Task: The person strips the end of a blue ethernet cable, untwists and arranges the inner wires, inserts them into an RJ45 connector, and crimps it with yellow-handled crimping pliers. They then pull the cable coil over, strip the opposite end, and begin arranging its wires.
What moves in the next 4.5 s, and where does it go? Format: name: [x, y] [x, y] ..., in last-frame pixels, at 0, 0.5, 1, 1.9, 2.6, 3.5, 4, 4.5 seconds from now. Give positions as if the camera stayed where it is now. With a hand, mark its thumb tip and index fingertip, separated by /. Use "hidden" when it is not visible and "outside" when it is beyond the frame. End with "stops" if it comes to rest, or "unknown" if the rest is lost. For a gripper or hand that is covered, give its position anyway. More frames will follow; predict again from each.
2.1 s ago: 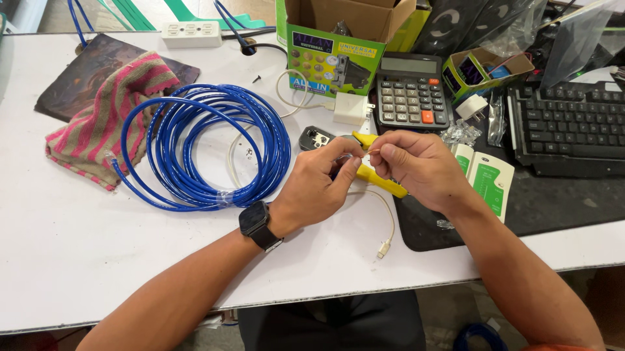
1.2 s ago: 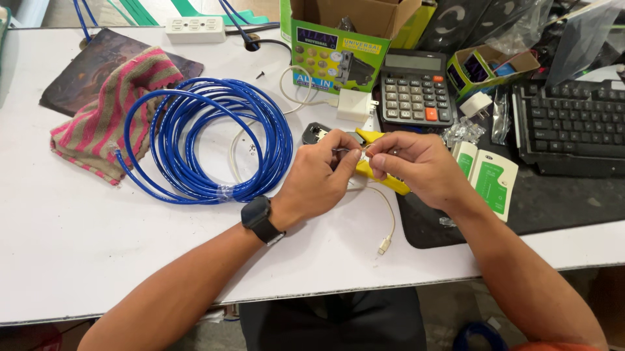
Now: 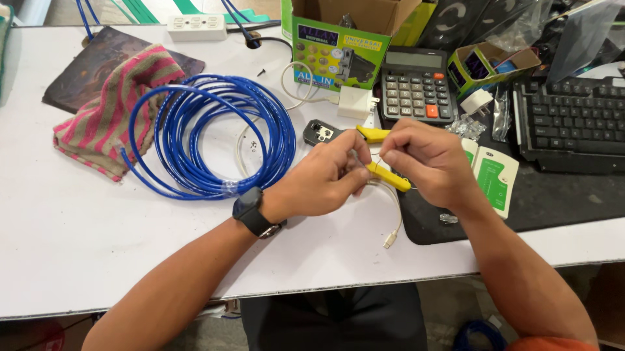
left hand: [365, 173]/[363, 160] [354, 146]/[350, 129] [357, 145]/[347, 134] [354, 156]/[343, 125] [361, 153]/[368, 154] [353, 144]/[360, 155] [362, 153]/[360, 159] [353, 146]/[358, 160]
right hand: [391, 155]/[389, 155] [385, 160]/[390, 154] [366, 168]/[372, 169] [395, 156]/[387, 160] [396, 134]/[417, 139] [407, 137]/[392, 131] [402, 149]/[400, 147] [363, 170]/[370, 169]

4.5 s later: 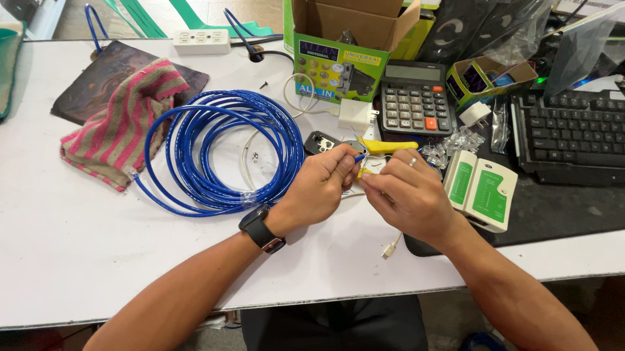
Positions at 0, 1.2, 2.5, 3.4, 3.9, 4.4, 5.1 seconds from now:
left hand: [353, 157]/[358, 170] [359, 164]/[364, 181] [353, 166]/[353, 186] [365, 190]/[361, 209] [366, 222]/[356, 229] [359, 171]/[356, 179] [358, 183]/[369, 183]
right hand: [363, 181]/[370, 180] [396, 162]/[386, 166] [404, 155]/[388, 152] [407, 168]/[397, 178] [399, 213]/[402, 221] [392, 167]/[395, 158] [399, 166]/[394, 160]

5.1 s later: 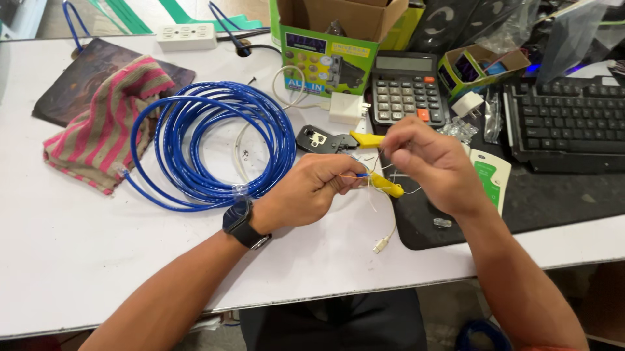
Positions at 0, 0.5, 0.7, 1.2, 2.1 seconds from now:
coiled blue ethernet cable: [221, 146] [224, 151] [224, 151] [224, 153] [228, 158]
left hand: [352, 178]/[363, 177] [366, 186]/[370, 178] [362, 171]/[367, 163] [352, 161]/[347, 144] [353, 154]/[350, 160]
right hand: [392, 159]/[387, 153] [389, 145]/[382, 150] [376, 165]/[367, 152] [357, 181]/[354, 175] [349, 194]/[354, 190]

